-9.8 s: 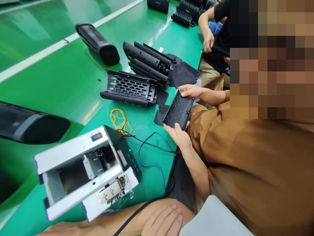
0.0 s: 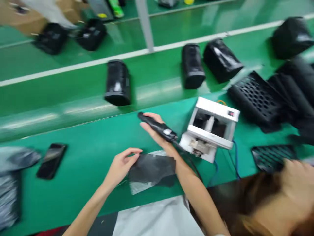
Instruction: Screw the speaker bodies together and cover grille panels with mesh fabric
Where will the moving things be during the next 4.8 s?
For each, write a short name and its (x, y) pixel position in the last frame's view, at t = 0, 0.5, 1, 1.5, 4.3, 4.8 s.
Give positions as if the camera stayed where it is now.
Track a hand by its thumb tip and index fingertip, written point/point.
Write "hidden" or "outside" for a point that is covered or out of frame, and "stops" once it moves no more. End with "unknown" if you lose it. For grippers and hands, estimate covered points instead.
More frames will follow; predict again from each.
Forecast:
black electric screwdriver: (158, 127) (158, 127) (156, 125) (152, 143) hidden hidden
black mesh fabric piece: (152, 169) (140, 168) (136, 166) (134, 165) (130, 166) (131, 167)
left hand: (141, 154)/(141, 154) (132, 159)/(137, 150) (126, 158)/(129, 152) (124, 156)/(130, 150) (124, 166)/(126, 159) (125, 167)/(126, 158)
right hand: (148, 123)/(151, 116) (143, 124)/(147, 115) (146, 121)/(150, 114) (151, 147)/(155, 138) unknown

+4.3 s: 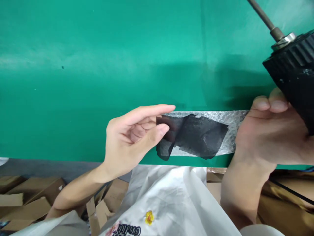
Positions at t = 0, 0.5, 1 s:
black mesh fabric piece: (192, 136) (192, 137) (201, 144)
left hand: (169, 126)/(175, 111) (168, 127)/(173, 109) (199, 176)/(202, 176)

